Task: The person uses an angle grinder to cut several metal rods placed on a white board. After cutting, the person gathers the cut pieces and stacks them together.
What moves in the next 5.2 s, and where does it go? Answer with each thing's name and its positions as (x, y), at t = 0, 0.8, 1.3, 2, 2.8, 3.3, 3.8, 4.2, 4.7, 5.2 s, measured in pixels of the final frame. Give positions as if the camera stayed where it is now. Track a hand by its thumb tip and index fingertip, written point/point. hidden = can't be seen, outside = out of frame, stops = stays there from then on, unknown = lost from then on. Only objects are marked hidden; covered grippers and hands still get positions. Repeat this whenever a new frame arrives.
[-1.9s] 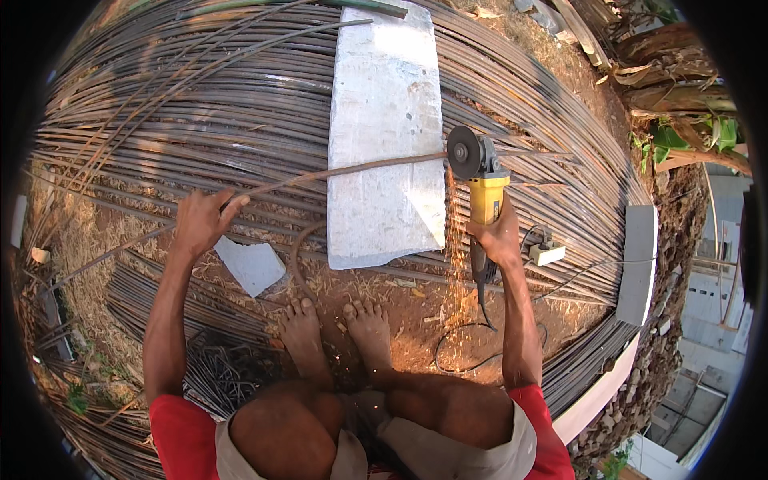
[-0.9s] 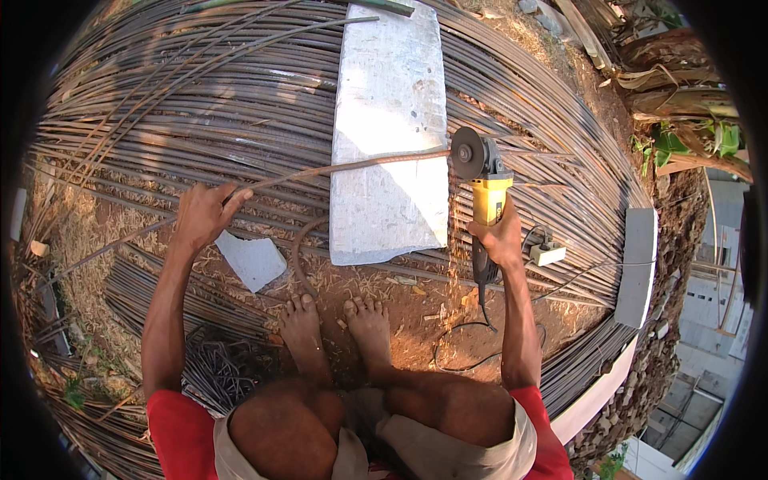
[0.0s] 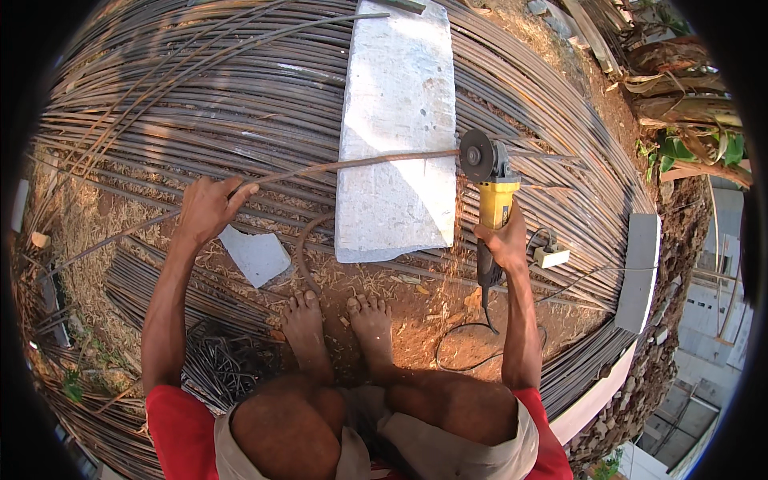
yellow angle grinder: (494, 203) (496, 197) (509, 205) (535, 285) (529, 275) (514, 248) (496, 233) (498, 237) (502, 241) (492, 213)
rusty metal rod: (317, 168) (318, 168) (298, 175) (274, 181) (347, 185) (366, 172) (356, 167) (349, 167) (356, 169) (340, 173)
left hand: (255, 189)/(238, 185) (256, 190)/(240, 187) (256, 193)/(240, 193) (179, 222)/(163, 238) (344, 189)/(329, 185) (361, 178)/(343, 174) (324, 183)/(304, 174) (295, 184)/(278, 185) (320, 183)/(302, 180) (319, 185)/(303, 182)
right hand: (477, 226)/(493, 197) (479, 222)/(494, 195) (490, 229)/(502, 208) (517, 305)/(529, 282) (510, 294)/(522, 272) (496, 274)/(510, 245) (479, 262)/(499, 227) (480, 269)/(501, 234) (481, 269)/(503, 236) (477, 247)/(494, 208)

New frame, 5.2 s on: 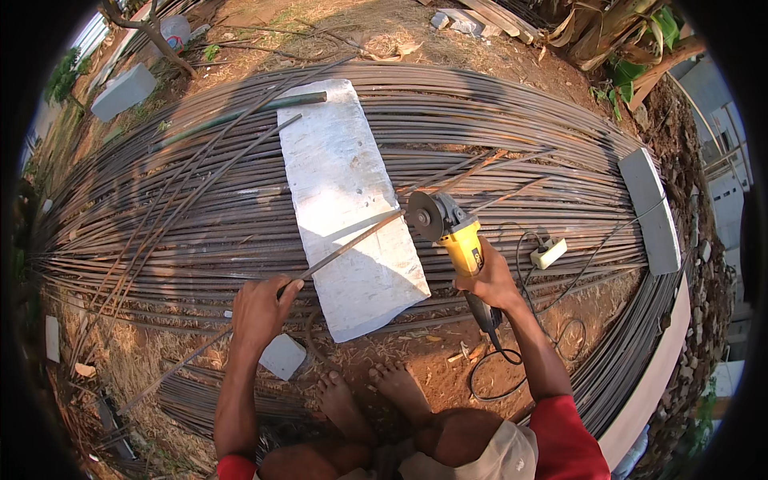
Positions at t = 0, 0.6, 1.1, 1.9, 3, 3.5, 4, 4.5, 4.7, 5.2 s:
yellow angle grinder: (462, 246) (455, 237) (457, 235) (468, 229) stops
left hand: (298, 286)/(287, 287) (297, 283)/(288, 284) (300, 280)/(291, 280) (318, 271)/(311, 275) (306, 277)/(299, 275) stops
right hand: (458, 284)/(464, 240) (453, 272)/(460, 231) (454, 270)/(459, 229) (466, 262)/(465, 231) (454, 265)/(460, 234) (452, 262)/(458, 228) (451, 262)/(457, 231) (448, 258)/(459, 227) (449, 259)/(459, 225) (456, 265)/(460, 230)

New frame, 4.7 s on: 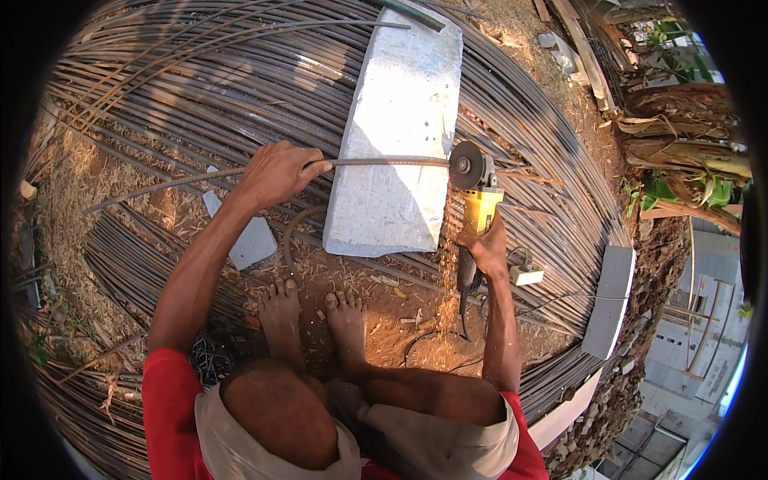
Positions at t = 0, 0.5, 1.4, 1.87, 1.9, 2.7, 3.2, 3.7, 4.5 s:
yellow angle grinder: (479, 211) (481, 214) (479, 212) (478, 209) (478, 210) (511, 236) (502, 310) (484, 312) (482, 299)
rusty metal rod: (326, 163) (328, 163) (328, 163) (326, 163) (326, 163) (326, 168) (308, 163) (341, 148) (394, 162)
left hand: (327, 168)/(316, 163) (328, 167)/(317, 164) (329, 169)/(318, 165) (326, 168)/(316, 165) (326, 168)/(315, 165) (321, 175)/(311, 173) (183, 214)/(176, 202) (190, 205)/(165, 221) (347, 168)/(335, 157)
right hand: (458, 230)/(477, 208) (461, 239)/(476, 212) (461, 235)/(474, 211) (459, 234)/(474, 209) (459, 234)/(473, 209) (488, 254)/(496, 240) (478, 323)/(487, 311) (461, 325)/(475, 309) (461, 316)/(471, 300)

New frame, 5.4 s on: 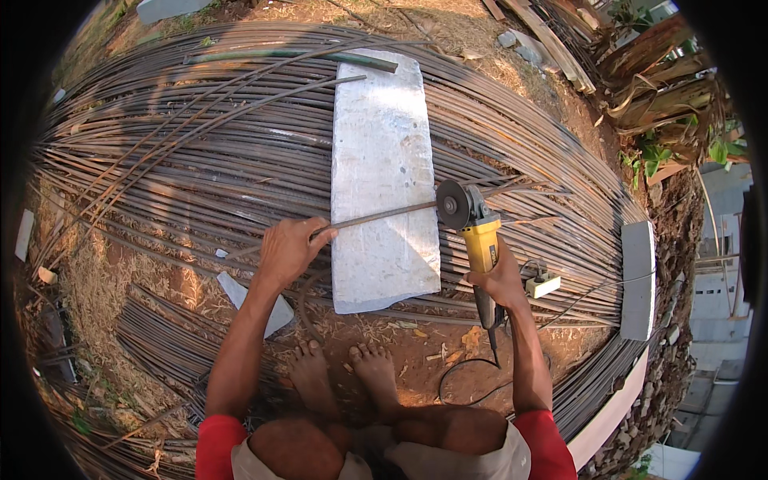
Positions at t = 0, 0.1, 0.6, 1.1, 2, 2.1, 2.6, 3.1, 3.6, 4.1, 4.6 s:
yellow angle grinder: (480, 244) (481, 242) (481, 243) (478, 242) (476, 244) (479, 244) (475, 244) (456, 248) (460, 249) (467, 248) (472, 246)
right hand: (468, 277)/(479, 237) (469, 276)/(480, 237) (467, 274)/(481, 238) (466, 275)/(481, 238) (464, 277)/(479, 239) (465, 277)/(482, 240) (462, 276)/(477, 239) (446, 284)/(461, 242) (449, 284)/(462, 241) (455, 281)/(469, 242) (459, 278)/(472, 240)

